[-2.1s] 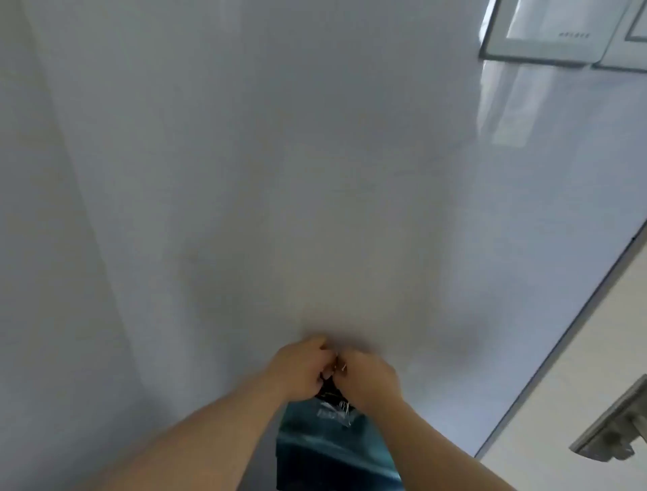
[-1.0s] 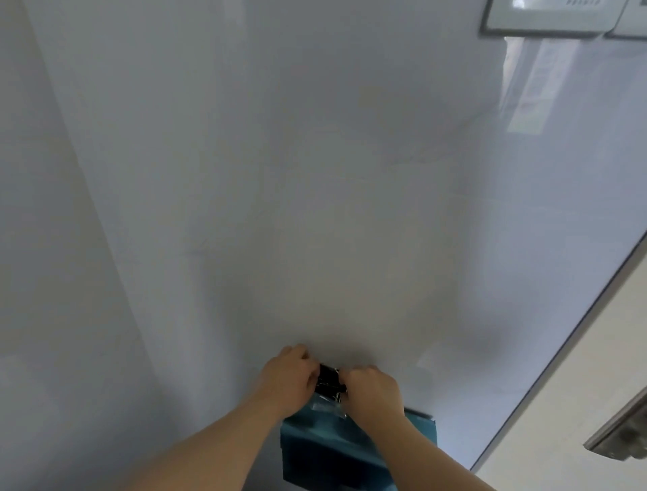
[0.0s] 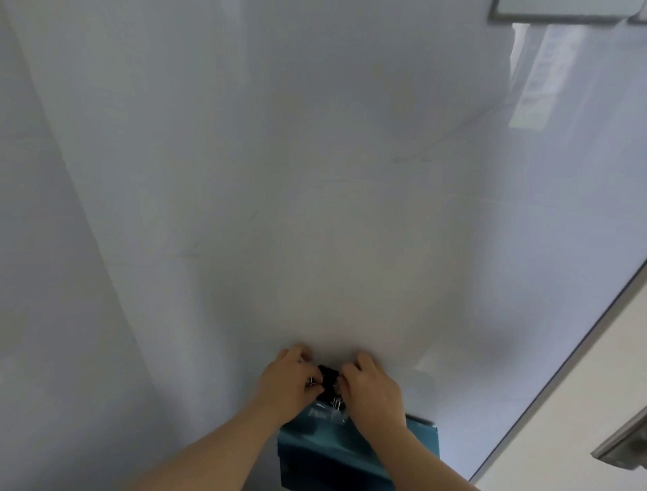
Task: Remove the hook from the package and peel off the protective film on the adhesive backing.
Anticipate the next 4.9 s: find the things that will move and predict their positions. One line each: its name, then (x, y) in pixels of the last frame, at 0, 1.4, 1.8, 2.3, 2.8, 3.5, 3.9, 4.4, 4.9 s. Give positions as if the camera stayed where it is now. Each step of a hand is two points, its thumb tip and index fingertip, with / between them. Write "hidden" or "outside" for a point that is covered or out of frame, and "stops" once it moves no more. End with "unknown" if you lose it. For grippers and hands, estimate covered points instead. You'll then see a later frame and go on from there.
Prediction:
square gold adhesive hook plate: hidden (323, 360) (324, 361) (318, 359) (303, 350) (311, 362) (310, 355) (315, 359) (317, 361)
clear plastic bag of hooks: (327, 393) (321, 398) (321, 401) (321, 401) (315, 407) (319, 408) (323, 402) stops
left hand: (325, 379)/(326, 369) (312, 352)/(312, 357) (312, 354)/(312, 355) (295, 342)/(299, 343) (285, 342)/(292, 345) (298, 356)/(302, 360) (297, 351)/(302, 355) (301, 352)/(306, 353) (304, 353)/(308, 355)
right hand: (335, 427)/(343, 407) (341, 368)/(344, 365) (338, 371)/(344, 344) (345, 362)/(341, 364) (337, 395)/(335, 408) (338, 388)/(343, 396) (345, 457)/(342, 440) (340, 412)/(341, 392) (345, 406)/(342, 394)

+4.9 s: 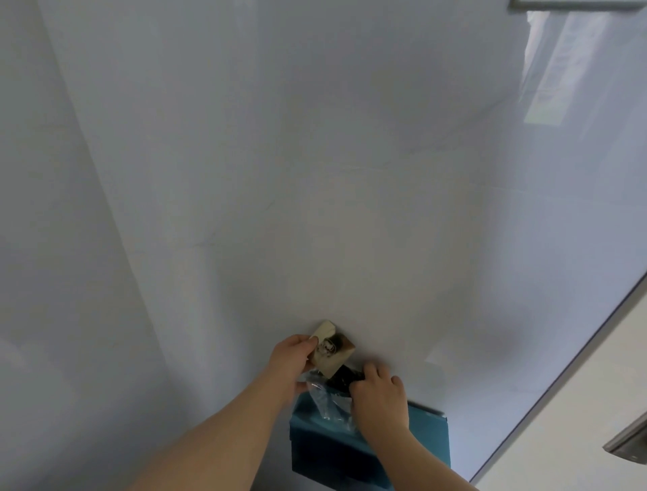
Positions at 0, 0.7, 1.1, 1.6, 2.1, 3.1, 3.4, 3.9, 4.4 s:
square gold adhesive hook plate: (330, 348) (328, 348) (331, 347) (333, 349) (316, 358) (326, 356) (330, 354) (338, 357) (331, 355)
metal wire hook: hidden hidden hidden hidden hidden (358, 386) (366, 386) (366, 375) (350, 357)
clear plastic bag of hooks: (336, 392) (344, 395) (344, 397) (341, 401) (338, 395) (352, 391) (347, 397) stops
left hand: (317, 340)/(321, 343) (314, 337)/(318, 339) (317, 335)/(321, 336) (321, 336)/(324, 340) (297, 347)/(314, 352) (319, 365)/(332, 341) (332, 355)/(337, 342) (359, 373)/(348, 351) (340, 349)/(337, 346)
right hand: (356, 393)/(353, 382) (369, 369)/(373, 384) (361, 357)/(372, 376) (350, 370)/(350, 372) (358, 396)/(352, 381) (369, 375)/(369, 388) (377, 367)/(376, 379) (380, 367)/(377, 368) (352, 362)/(354, 351)

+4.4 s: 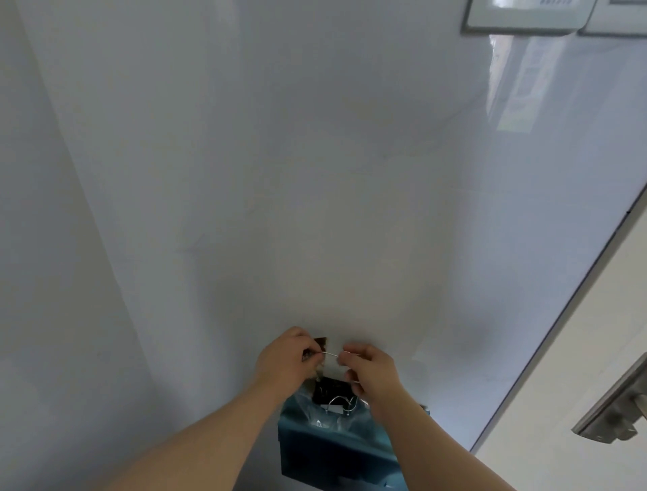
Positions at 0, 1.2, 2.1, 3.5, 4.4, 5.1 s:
square gold adhesive hook plate: (316, 354) (277, 200) (275, 157) (284, 168) (272, 162) (271, 150)
metal wire hook: (335, 355) (312, 203) (282, 159) (287, 167) (278, 162) (282, 158)
left hand: (325, 348)/(323, 345) (266, 191)/(273, 188) (270, 160)/(271, 143) (280, 161)/(284, 149) (273, 142)/(275, 131) (269, 145)/(272, 146)
right hand: (337, 360)/(339, 350) (314, 177)/(319, 170) (281, 154)/(276, 140) (289, 160)/(288, 154) (280, 152)/(276, 141) (276, 154)/(268, 139)

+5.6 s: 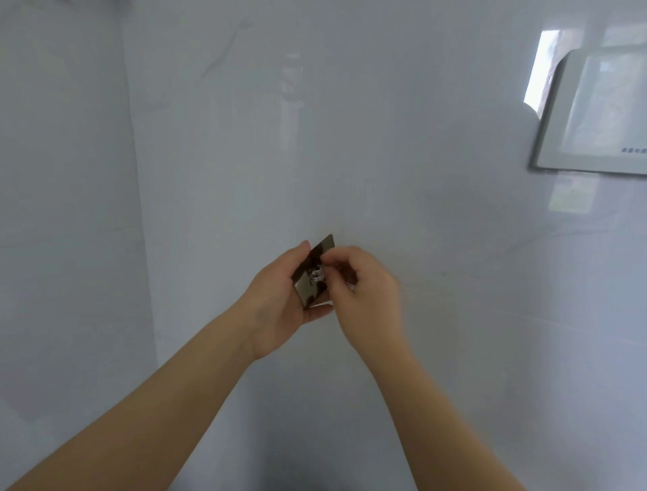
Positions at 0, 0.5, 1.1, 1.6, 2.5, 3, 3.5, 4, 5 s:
square gold adhesive hook plate: (315, 271) (311, 263) (303, 256) (300, 248) (301, 230) (327, 230) (346, 223) (350, 216) (342, 216)
metal wire hook: (319, 274) (318, 264) (316, 274) (307, 267) (307, 253) (324, 286) (344, 267) hidden hidden
metal wire hook: hidden (355, 283) (341, 286) hidden hidden (356, 262) hidden hidden hidden
left hand: (311, 244)/(345, 254) (321, 243)/(320, 239) (314, 237)/(300, 212) (303, 225)/(304, 215) (293, 204)/(315, 197) (339, 234)/(329, 199) (340, 245)/(342, 212) (349, 251)/(351, 212) (319, 224)/(346, 211)
right hand: (331, 268)/(314, 256) (323, 266)/(318, 259) (316, 277)/(301, 260) (301, 267)/(292, 241) (322, 257)/(306, 243) (330, 242)/(336, 204) (356, 231)/(360, 216) (333, 235)/(339, 223) (325, 236)/(324, 237)

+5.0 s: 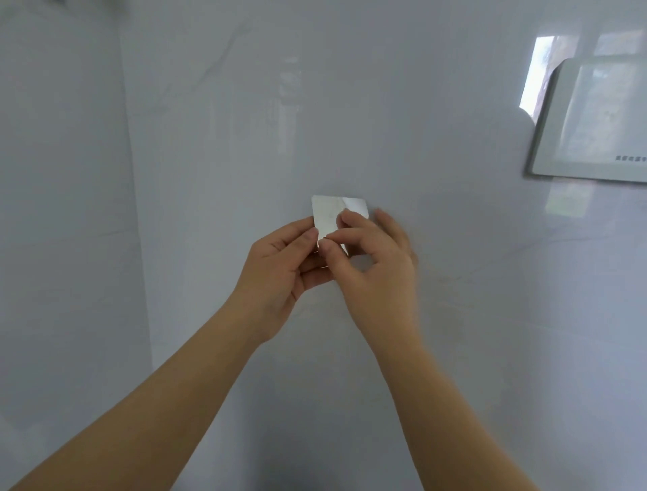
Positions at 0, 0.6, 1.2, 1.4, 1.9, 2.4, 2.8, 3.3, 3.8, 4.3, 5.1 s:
square gold adhesive hook plate: (339, 222) (335, 220) (334, 229) (333, 231) (326, 239) (329, 245) (336, 243) (316, 244) (308, 215) (341, 223) (365, 273)
metal wire hook: hidden hidden hidden hidden (332, 288) (333, 290) (325, 285) (304, 284) (306, 259) (345, 269) (362, 314)
clear protective film: (339, 222) (335, 220) (335, 229) (335, 229) (332, 232) (342, 236) (376, 230) (403, 212) (427, 227) (382, 250) (395, 309)
left hand: (316, 230)/(342, 217) (322, 237)/(342, 220) (320, 245)/(324, 242) (320, 246)/(325, 243) (319, 248)/(316, 257) (320, 251)/(317, 263) (310, 250)/(305, 261) (289, 250)/(281, 259) (286, 230)/(290, 239) (325, 242)/(342, 237) (344, 285)/(357, 288)
right hand: (321, 241)/(320, 243) (334, 235)/(326, 236) (335, 233)/(327, 233) (339, 231)/(329, 234) (337, 227)/(333, 235) (358, 224)/(351, 233) (396, 208)/(385, 213) (431, 194)/(420, 198) (448, 203)/(442, 209) (389, 232)/(371, 247) (394, 298)/(423, 270)

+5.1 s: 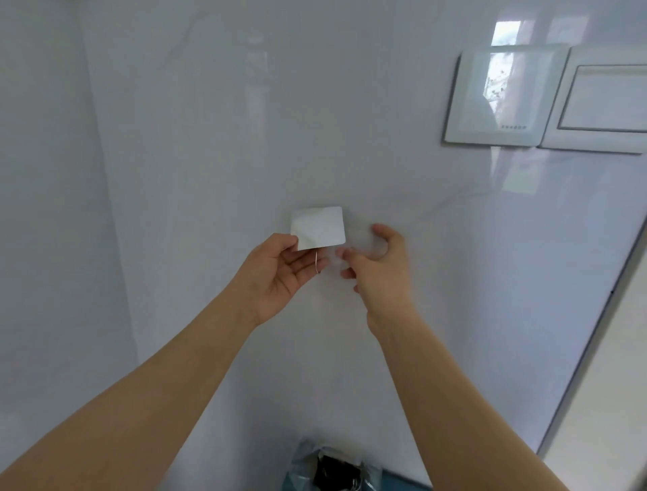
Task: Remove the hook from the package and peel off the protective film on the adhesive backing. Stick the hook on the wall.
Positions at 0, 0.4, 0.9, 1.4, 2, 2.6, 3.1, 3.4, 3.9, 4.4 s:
square gold adhesive hook plate: (317, 228) (365, 318) (389, 401) (371, 396) (340, 303) (267, 153) (249, 92) (213, 75) (216, 35) outside
metal wire hook: (316, 262) (358, 350) (375, 432) (357, 423) (328, 333) (263, 190) (236, 142) (215, 115) (218, 70) outside
metal wire hook: hidden hidden hidden hidden (368, 348) (299, 201) (259, 118) (247, 98) hidden hidden
clear protective film: (344, 257) (404, 349) hidden hidden hidden hidden hidden hidden hidden hidden
left hand: (301, 240)/(311, 240) (344, 326)/(356, 325) (369, 402)/(375, 403) (352, 396)/(356, 395) (318, 306)/(317, 308) (239, 159)/(248, 164) (240, 119)/(249, 113) (241, 106)/(245, 98) outside/(181, 15) outside
right hand: (342, 248)/(366, 225) (406, 339)/(404, 339) outside outside (364, 312)/(361, 313) (291, 163)/(285, 164) (243, 94)/(233, 90) (242, 71)/(238, 78) (243, 16)/(238, 24) outside

